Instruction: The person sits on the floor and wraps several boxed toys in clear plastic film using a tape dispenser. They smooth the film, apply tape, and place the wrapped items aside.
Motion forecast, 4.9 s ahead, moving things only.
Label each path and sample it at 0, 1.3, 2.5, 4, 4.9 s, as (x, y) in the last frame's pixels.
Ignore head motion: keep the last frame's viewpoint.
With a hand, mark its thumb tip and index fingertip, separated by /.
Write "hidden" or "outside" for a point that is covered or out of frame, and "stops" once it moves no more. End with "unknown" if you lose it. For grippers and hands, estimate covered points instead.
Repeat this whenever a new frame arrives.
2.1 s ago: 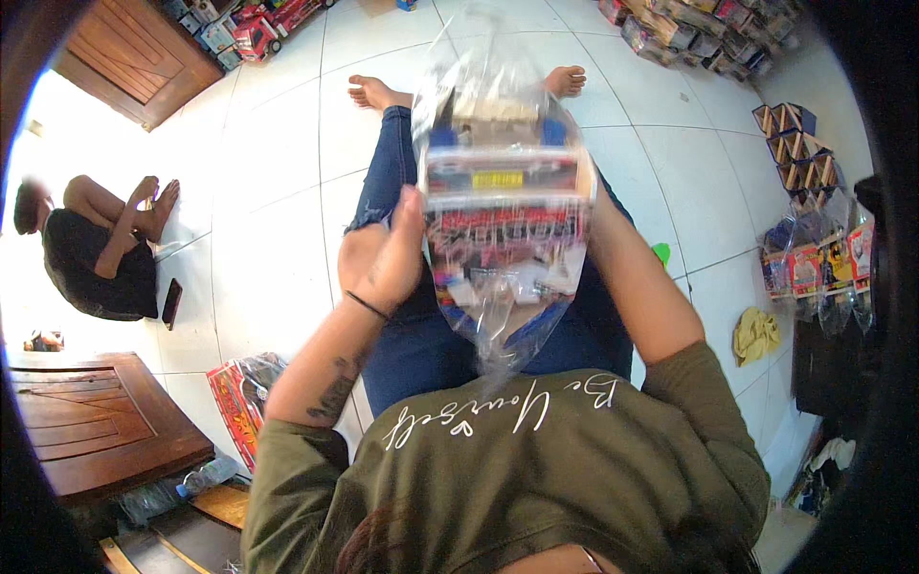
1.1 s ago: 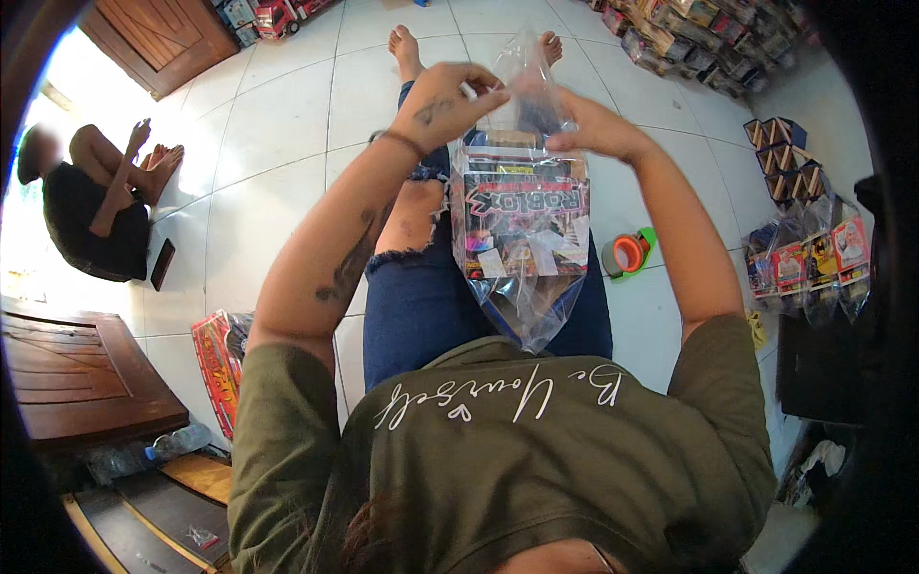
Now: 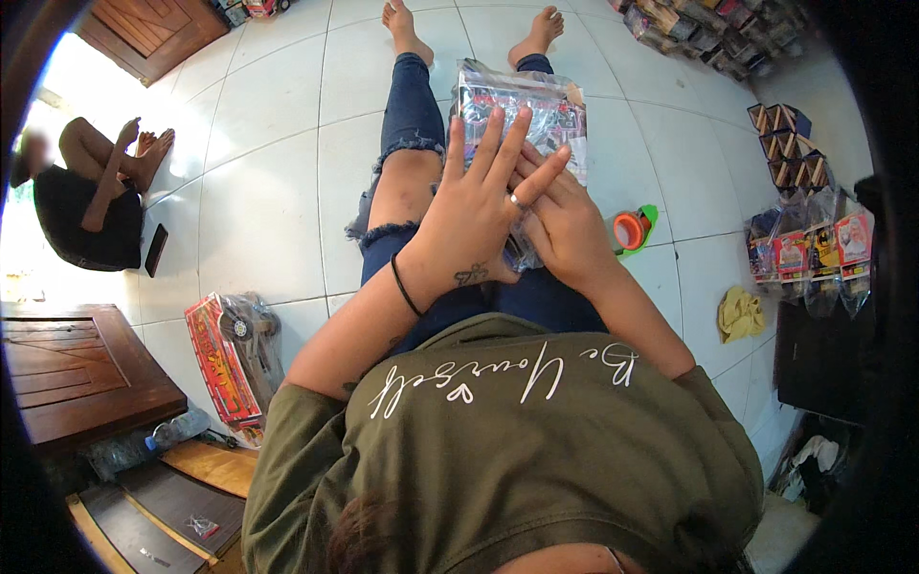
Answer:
blue-roofed toy truck in clear plastic: (520, 155) (524, 153) (505, 158) (490, 94) (532, 147)
green and orange tape dispenser: (632, 230) (424, 79) (603, 159) (626, 200) (626, 200)
left hand: (514, 266)/(571, 150) (519, 254)/(529, 133) (487, 265)/(505, 160) (485, 45)/(468, 42) (516, 188)/(454, 77)
right hand: (519, 209)/(506, 165) (480, 84)/(469, 75) (638, 194)/(614, 183) (604, 72)/(556, 52) (566, 34)/outside

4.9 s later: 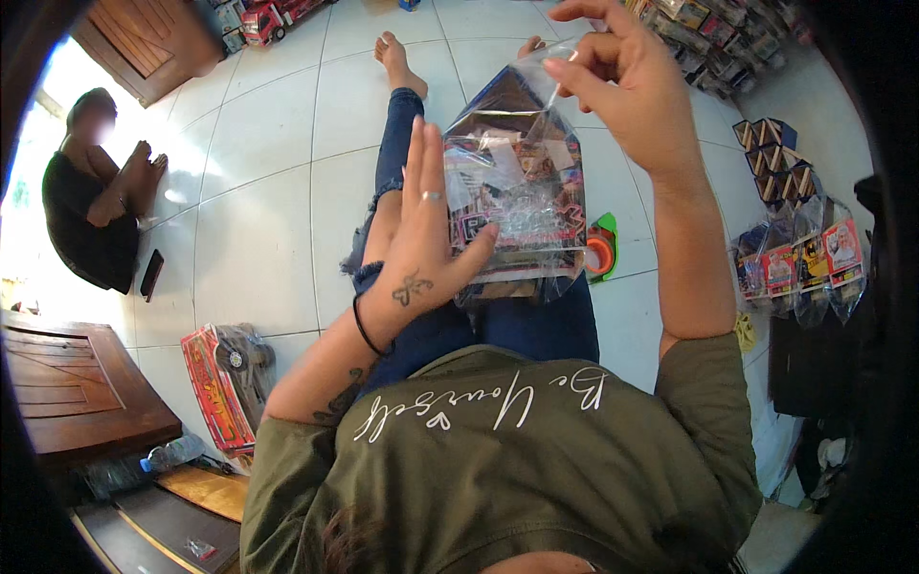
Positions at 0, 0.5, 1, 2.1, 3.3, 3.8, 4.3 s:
blue-roofed toy truck in clear plastic: (513, 194) (507, 194) (501, 184) (502, 208) (494, 189) (498, 201) (486, 227)
green and orange tape dispenser: (600, 247) (600, 247) (601, 249) (411, 171) (594, 242) (610, 252) (610, 252)
left hand: (498, 232)/(439, 126) (514, 285)/(552, 158) (501, 264)/(517, 201) (502, 255)/(522, 199) (514, 296)/(535, 235) (455, 101)/(470, 78) (385, 119)/(401, 125)
right hand: (545, 82)/(546, 35) (492, 308)/(508, 193) (596, 253)/(629, 245) (480, 164)/(420, 137) (603, 253)/(597, 231) (591, 184)/(606, 147) (543, 158)/(505, 150)

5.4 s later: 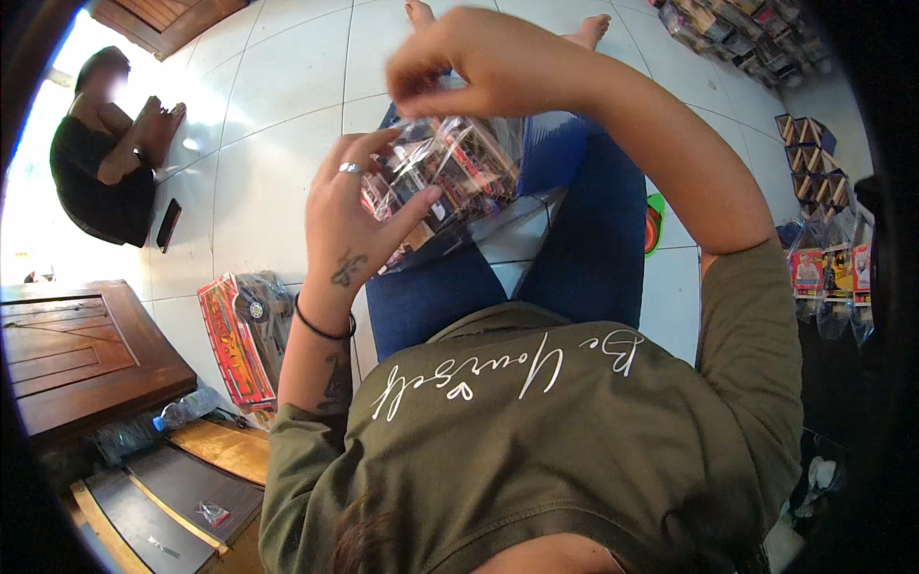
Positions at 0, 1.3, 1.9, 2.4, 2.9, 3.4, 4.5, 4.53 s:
blue-roofed toy truck in clear plastic: (467, 175) (427, 173) (426, 173) (420, 181) (414, 183) (415, 179) (432, 177) (432, 177)
left hand: (428, 190)/(401, 146) (413, 100)/(420, 104) (427, 93)/(435, 103) (421, 116)/(417, 108) (426, 111)/(422, 96) (431, 105)/(435, 109) (436, 135)/(422, 129) (435, 136)/(421, 129)
right hand: (424, 130)/(377, 88) (452, 100)/(444, 81) (450, 113)/(434, 81) (452, 111)/(454, 100) (451, 116)/(449, 100) (450, 103)/(445, 84) (481, 98)/(480, 82) (477, 101)/(476, 85)

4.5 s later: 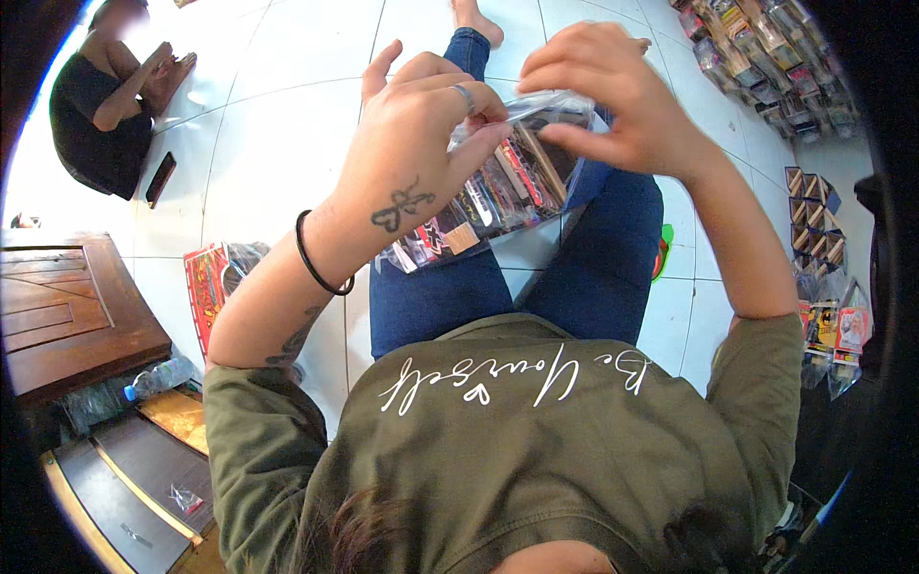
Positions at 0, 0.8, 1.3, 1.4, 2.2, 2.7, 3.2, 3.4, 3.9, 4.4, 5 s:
blue-roofed toy truck in clear plastic: (495, 184) (478, 187) (502, 182) (493, 188) (478, 191) (506, 179) (492, 188) (487, 186) (498, 187) (488, 185) (482, 197)
left hand: (494, 136)/(480, 126) (487, 131)/(477, 128) (491, 147)/(482, 138) (476, 156)/(467, 148) (497, 128)/(485, 125) (487, 153)/(478, 145) (486, 147)/(480, 129) (483, 132)/(482, 118) (492, 157)/(488, 150) (447, 183)/(438, 172) (486, 150)/(478, 143)
right hand: (549, 111)/(552, 95) (526, 142)/(517, 121) (553, 118)/(555, 99) (533, 135)/(530, 117) (527, 147)/(520, 126) (551, 125)/(551, 104) (525, 136)/(526, 121) (530, 141)/(528, 124) (536, 147)/(538, 129) (523, 152)/(519, 138) (524, 160)/(522, 140)

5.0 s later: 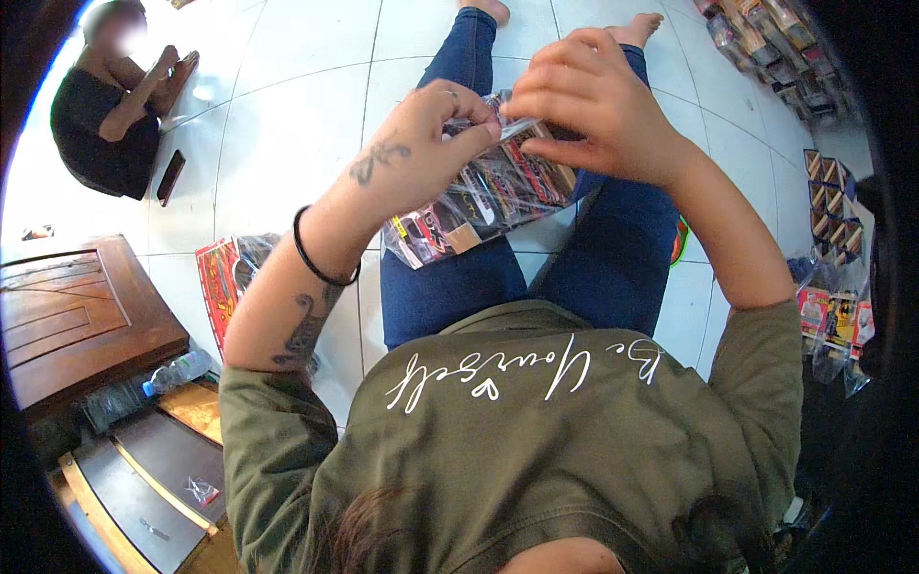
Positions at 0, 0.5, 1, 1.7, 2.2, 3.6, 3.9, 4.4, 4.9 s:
blue-roofed toy truck in clear plastic: (488, 181) (509, 171) (486, 173) (485, 189) (499, 178) (491, 172) (514, 169) (513, 160) (515, 160)
green and orange tape dispenser: (679, 241) (679, 241) (679, 241) (679, 241) (679, 241) (679, 241) (679, 241) (679, 241) (684, 221)
left hand: (490, 132)/(482, 124) (490, 146)/(482, 143) (435, 187)/(425, 185) (491, 137)/(483, 127) (496, 162)/(490, 156) (433, 209)/(425, 196) (452, 181)/(450, 174) (482, 253)/(483, 166) (504, 240)/(499, 176)
right hand: (531, 141)/(528, 120) (555, 120)/(553, 99) (526, 147)/(522, 128) (528, 152)/(514, 131) (530, 140)/(514, 128) (486, 215)/(467, 186) (483, 222)/(471, 195) (575, 203)/(569, 170) (683, 222)/(676, 226)

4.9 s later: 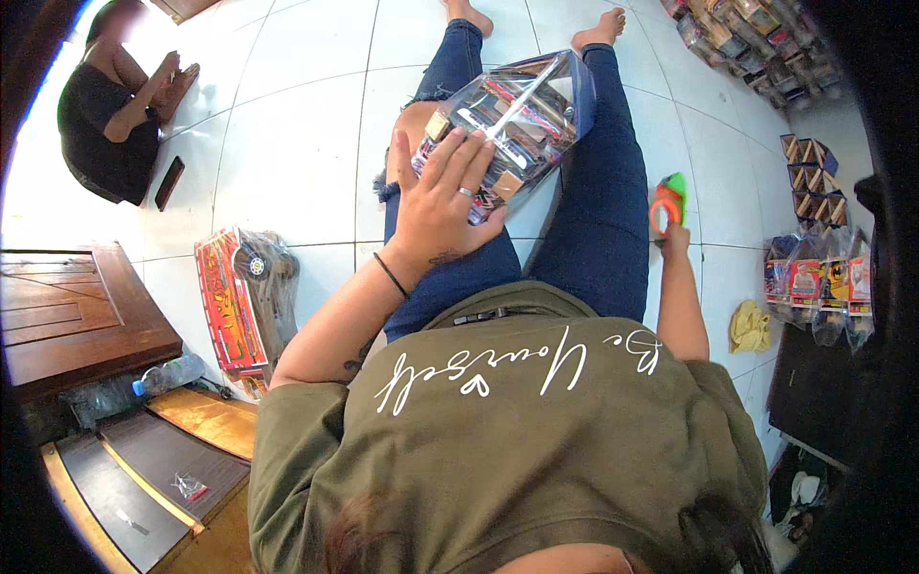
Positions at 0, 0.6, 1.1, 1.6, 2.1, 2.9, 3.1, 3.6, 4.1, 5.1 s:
blue-roofed toy truck in clear plastic: (505, 132) (501, 141) (496, 157) (496, 150) (500, 154) (492, 150) (498, 120) (297, 178) (201, 314) hidden
green and orange tape dispenser: (668, 207) (451, 95) (462, 117) (593, 268) (544, 254) (664, 237) (676, 230) stops
left hand: (499, 208)/(492, 145) (506, 219)/(500, 154) (500, 215)/(493, 155) (492, 217)/(485, 163) (480, 226)/(478, 173) (485, 274)/(509, 250) (479, 205)/(426, 128) (259, 324)/(256, 296) (228, 418)/(224, 396) (600, 85)/(613, 28)
right hand: (667, 210)/(661, 216) (446, 58)/(444, 53) (497, 91)/(469, 67) (627, 302)/(615, 248) (556, 278)/(542, 232) (659, 236)/(674, 241) (652, 171)/(692, 168) (593, 99)/(617, 76) (556, 131)/(566, 99) (787, 321)/(793, 341)

